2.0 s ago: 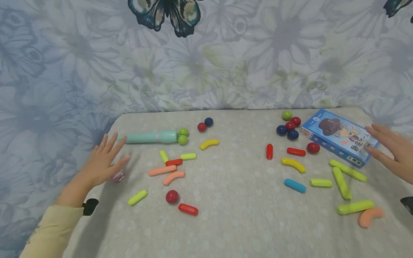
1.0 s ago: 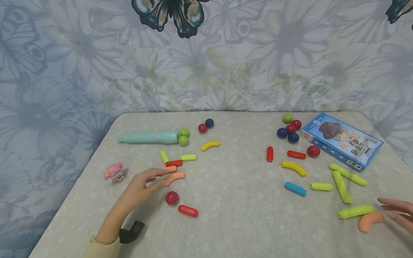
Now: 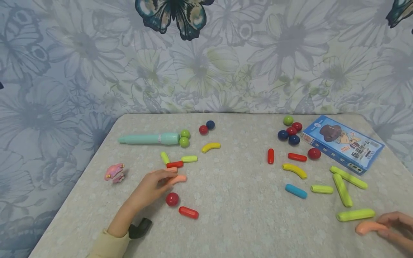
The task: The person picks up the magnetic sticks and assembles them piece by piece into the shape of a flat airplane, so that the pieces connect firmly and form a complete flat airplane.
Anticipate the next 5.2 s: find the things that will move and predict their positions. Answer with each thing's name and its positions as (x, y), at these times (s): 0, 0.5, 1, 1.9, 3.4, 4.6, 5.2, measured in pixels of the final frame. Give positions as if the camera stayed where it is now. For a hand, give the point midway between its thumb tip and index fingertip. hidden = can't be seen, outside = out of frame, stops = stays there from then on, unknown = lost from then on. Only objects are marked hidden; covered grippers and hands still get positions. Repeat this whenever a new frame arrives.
peach curved magnetic stick: (177, 179) (179, 179) (205, 161) (228, 161) stops
peach curved magnetic stick: (369, 226) (368, 227) (368, 228) (344, 226) (242, 162) (248, 159) (243, 162)
left hand: (172, 180) (175, 180) (203, 161) (222, 162) (219, 165) (220, 165) (222, 168)
right hand: (372, 225) (365, 226) (366, 226) (336, 220) (239, 165) (241, 159) (238, 161)

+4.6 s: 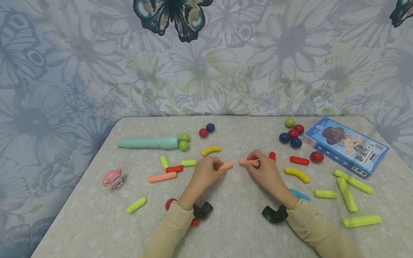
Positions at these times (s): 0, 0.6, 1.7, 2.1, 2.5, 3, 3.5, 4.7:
short red magnetic stick: (272, 158) (272, 158) (271, 157) (268, 164) (261, 185) (256, 183) (256, 183) (258, 187)
right hand: (242, 162) (238, 165) (263, 155) (260, 162) (254, 180) (249, 180) (249, 179) (249, 182)

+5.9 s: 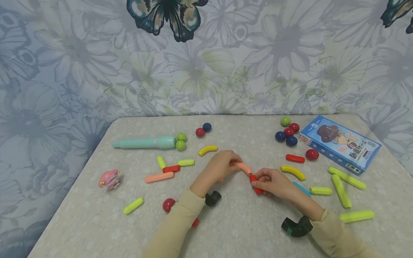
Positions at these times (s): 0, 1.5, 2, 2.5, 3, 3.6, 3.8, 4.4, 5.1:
peach curved magnetic stick: (223, 172) (225, 172) (223, 167) (224, 166) stops
peach curved magnetic stick: (244, 167) (242, 162) stops
short red magnetic stick: (256, 185) (253, 176) (253, 174) (254, 176) (254, 176) (252, 171) (254, 175) stops
short red magnetic stick: (295, 158) (295, 158) (295, 158) (295, 158) (294, 160) (244, 186) (233, 193) (225, 187) (224, 184)
left hand: (236, 166) (221, 167) (221, 162) stops
right hand: (247, 181) (245, 171) (245, 169) (273, 155) (287, 161) (239, 180) (227, 187) (220, 184) (219, 184)

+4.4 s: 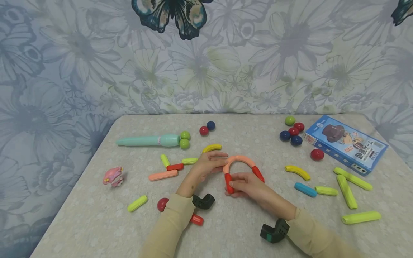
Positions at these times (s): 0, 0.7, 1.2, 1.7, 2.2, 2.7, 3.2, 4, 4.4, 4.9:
peach curved magnetic stick: (228, 163) (228, 161) (230, 160) (231, 158) (232, 158) (231, 158) (232, 157) (231, 158) (232, 156) (232, 153)
short red magnetic stick: (229, 183) (228, 181) (229, 178) (229, 177) (230, 176) (230, 176) (230, 176) (230, 175) (230, 172) (230, 170)
red magnetic ball: (317, 155) (317, 155) (317, 155) (317, 155) (317, 155) (317, 156) (281, 178) (234, 190) (232, 186) (231, 183)
right hand: (223, 181) (223, 181) (223, 179) (235, 182) (290, 155) (307, 155) (273, 176) (228, 186) (227, 183) (237, 188)

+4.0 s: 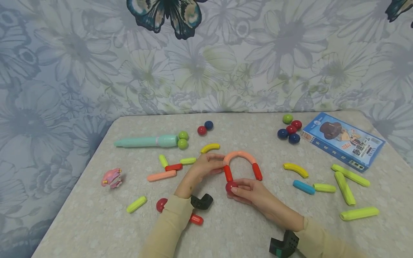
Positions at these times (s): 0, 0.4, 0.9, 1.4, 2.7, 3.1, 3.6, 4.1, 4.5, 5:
short red magnetic stick: (228, 174) (228, 172) (228, 169) (228, 168) (228, 169) (230, 171) (229, 172) (227, 171) (227, 169) (227, 165)
green magnetic ball: (183, 144) (183, 144) (183, 144) (183, 144) (183, 144) (183, 145) (185, 145) (240, 170) (250, 178) (253, 180)
left hand: (220, 161) (222, 161) (222, 163) (222, 164) (218, 162) (182, 140) (183, 144) (234, 168) (247, 177) (251, 179)
right hand: (227, 185) (225, 183) (235, 187) (289, 178) (249, 158) stops

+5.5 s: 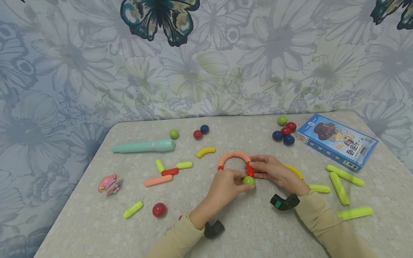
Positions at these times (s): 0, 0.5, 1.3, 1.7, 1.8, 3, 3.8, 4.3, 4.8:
short blue magnetic stick: hidden hidden hidden hidden (298, 188) (272, 186) (270, 184) stops
left hand: (246, 182) (241, 178) (218, 185) (219, 187) (219, 187) (218, 186) (236, 182) (252, 187) (252, 186)
right hand: (245, 161) (244, 161) (244, 161) (257, 163) (270, 165) (263, 186) (262, 185) (265, 176) (284, 138)

